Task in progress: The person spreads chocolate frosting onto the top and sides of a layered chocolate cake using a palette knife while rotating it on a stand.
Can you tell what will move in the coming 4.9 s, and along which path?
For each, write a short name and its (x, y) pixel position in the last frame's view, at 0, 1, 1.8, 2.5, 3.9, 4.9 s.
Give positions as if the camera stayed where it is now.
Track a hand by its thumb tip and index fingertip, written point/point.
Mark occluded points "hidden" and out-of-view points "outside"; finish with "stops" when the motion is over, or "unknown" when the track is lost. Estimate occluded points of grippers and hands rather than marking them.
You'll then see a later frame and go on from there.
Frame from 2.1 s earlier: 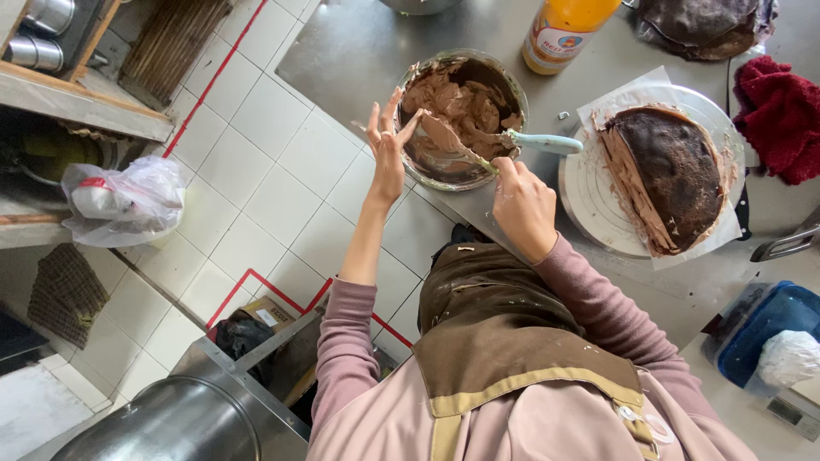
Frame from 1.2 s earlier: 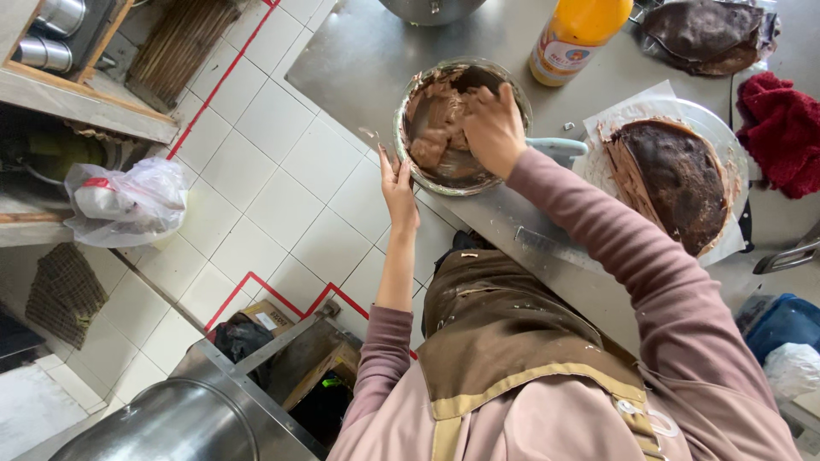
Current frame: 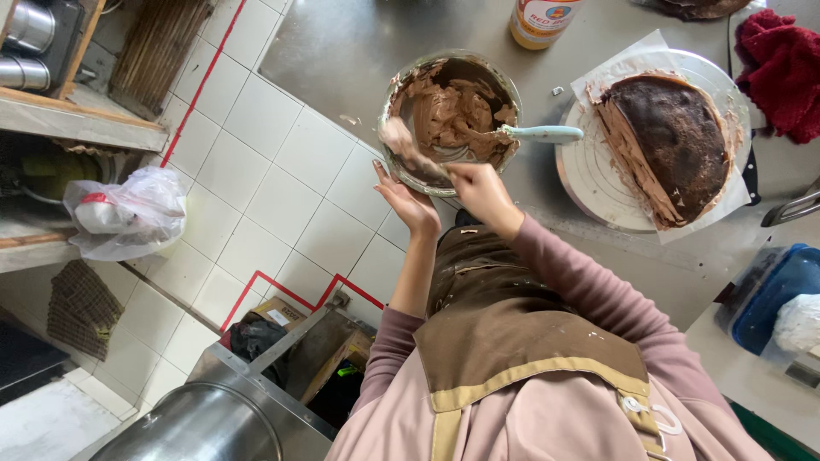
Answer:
green-handled spatula: (420, 161) (689, 212) (438, 148) stops
blue-handled palette knife: (511, 132) (511, 132) (491, 144) (742, 230) (739, 177) (707, 198)
half-round layered chocolate cake: (666, 146) (666, 146) (666, 146) (706, 161) (752, 139) (758, 141)
round cake turntable: (652, 140) (652, 140) (652, 140) (689, 158) (711, 145) (717, 147)
metal bowl of chocolate frosting: (451, 123) (445, 134) (434, 106) (470, 98) stops
left hand: (374, 185)/(377, 159) (384, 188)/(394, 172) (356, 174)/(369, 159) (546, 151)/(562, 153) (524, 159)/(547, 149) (529, 163)/(548, 153)
right hand: (455, 176)/(445, 166) (706, 254)/(704, 250) (505, 158)/(508, 150) (731, 252)/(730, 247) (714, 212)/(724, 213) (695, 236)/(703, 237)

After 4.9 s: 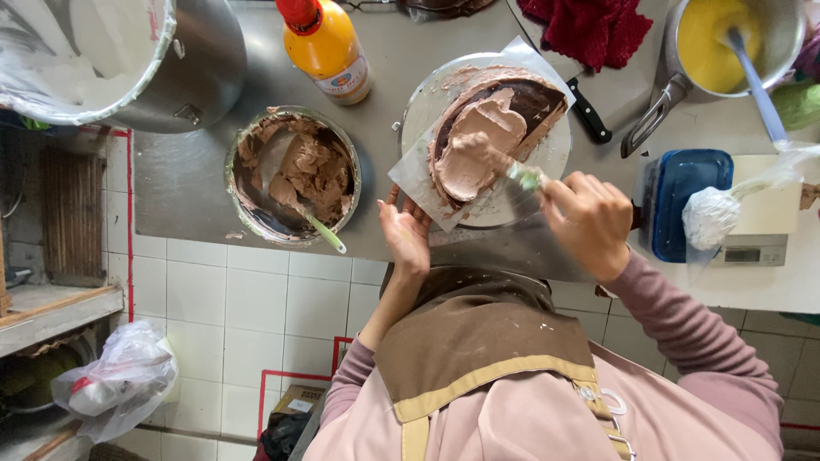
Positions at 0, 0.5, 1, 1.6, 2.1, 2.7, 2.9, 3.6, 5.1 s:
blue-handled palette knife: (518, 173) (503, 192) (516, 141) (514, 137) (500, 160) (531, 141) (536, 139) (537, 141) (495, 201)
left hand: (377, 203)/(400, 178) (380, 203)/(402, 180) (386, 204)/(408, 185) (395, 206)/(423, 188) (394, 201)/(422, 186) (403, 204)/(441, 191) (399, 203)/(438, 189) (403, 203)/(440, 191) (390, 199)/(420, 184)
right hand: (539, 200)/(546, 199) (528, 199)/(537, 198) (532, 163)/(539, 161) (525, 162)/(541, 168) (518, 169)/(531, 172) (547, 157)/(560, 162) (560, 150)/(572, 158) (563, 151)/(576, 154) (524, 207)/(535, 205)

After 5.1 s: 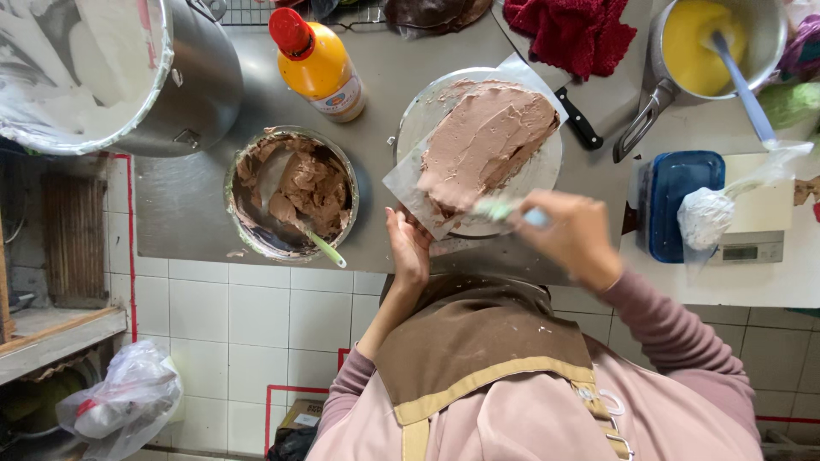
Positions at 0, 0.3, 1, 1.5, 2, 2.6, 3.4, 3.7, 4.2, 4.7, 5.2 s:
blue-handled palette knife: (489, 207) (553, 152) (480, 209) (481, 194) (374, 204) (385, 244) (540, 152) (636, 72) (623, 68) (607, 64) (568, 56)
left hand: (386, 209)/(416, 193) (388, 215)/(418, 197) (395, 215)/(423, 197) (395, 214)/(420, 196) (366, 228)/(362, 212) (339, 239)/(341, 224) (366, 235)/(379, 218) (403, 215)/(428, 199) (401, 212)/(424, 195) (401, 211)/(422, 193) (396, 211)/(417, 192)
right hand: (516, 213)/(527, 210) (570, 168)/(584, 169) (509, 205)/(521, 203) (513, 199)/(519, 184) (404, 222)/(399, 205) (411, 256)/(406, 237) (555, 167)/(550, 163) (658, 62)/(677, 45) (638, 55)/(655, 41) (624, 51)/(642, 36) (584, 40)/(595, 27)

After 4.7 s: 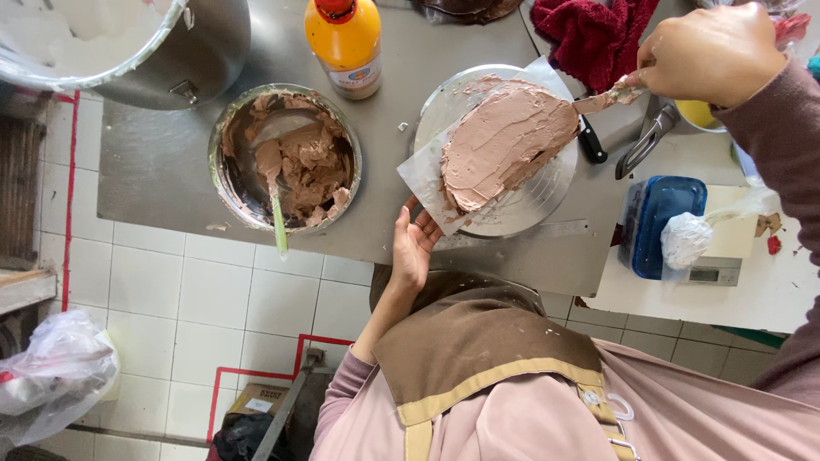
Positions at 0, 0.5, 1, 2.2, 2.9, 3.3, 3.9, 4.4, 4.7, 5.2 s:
blue-handled palette knife: (619, 93) (587, 79) (534, 78) (424, 149) (358, 186) (378, 184) (433, 132) hidden hidden hidden
half-round layered chocolate cake: (507, 143) (498, 145) (487, 148) (475, 161) (470, 158) (470, 158) (475, 180) (474, 198) (468, 194) (464, 194)
round cake turntable: (496, 151) (486, 152) (475, 152) (463, 158) (457, 154) (457, 154) (466, 169) (459, 176) (456, 173) (453, 172)
metal bowl of chocolate frosting: (286, 159) (286, 159) (286, 159) (286, 159) (286, 159) (272, 148) (266, 157) stops
left hand: (402, 208)/(422, 192) (397, 207)/(418, 191) (386, 198)/(406, 181) (380, 183)/(388, 153) (359, 199)/(357, 173) (344, 205)/(343, 176) (402, 196)/(438, 189) (393, 199)/(426, 188) (388, 198)/(422, 184) (377, 195)/(410, 177)
right hand: (638, 83)/(655, 73) (605, 67)/(616, 56) (542, 65)/(550, 52) (442, 137)/(447, 117) (394, 192)/(383, 178) (409, 201)/(396, 180) (474, 122)/(476, 121) (445, 146)/(448, 138) (449, 137)/(457, 136) (457, 144)/(465, 145)

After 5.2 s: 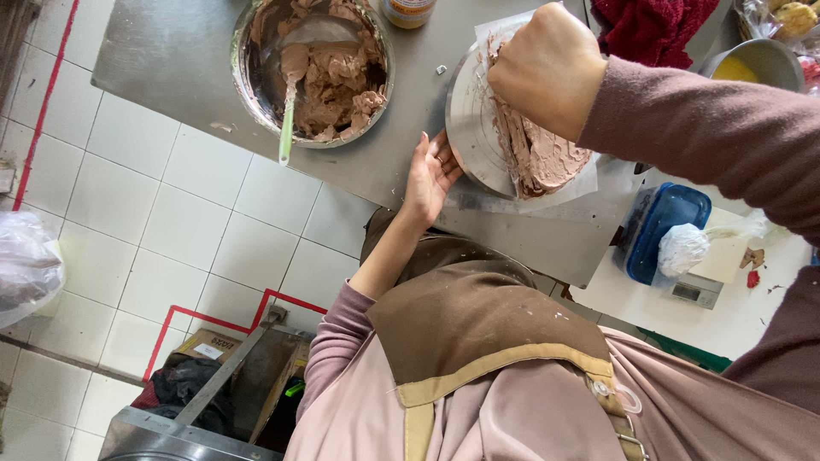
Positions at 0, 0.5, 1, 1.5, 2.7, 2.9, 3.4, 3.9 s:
blue-handled palette knife: hidden hidden hidden hidden (560, 159) (581, 132) (576, 138) (564, 150)
half-round layered chocolate cake: (538, 133) (537, 127) (538, 112) (539, 108) stops
left hand: (422, 134)/(452, 128) (414, 122)/(448, 117) (410, 111)/(443, 105) (409, 104)/(442, 99) (421, 137)/(460, 141) (418, 135)/(457, 139) (415, 135)/(452, 136) (413, 133)/(452, 130)
right hand: (535, 85)/(544, 87) (538, 92)/(543, 95) (545, 119)/(553, 125) (533, 157)/(541, 161) (598, 168)/(600, 154) (611, 162)/(615, 147) (599, 163)/(607, 159) (602, 156)/(613, 150)

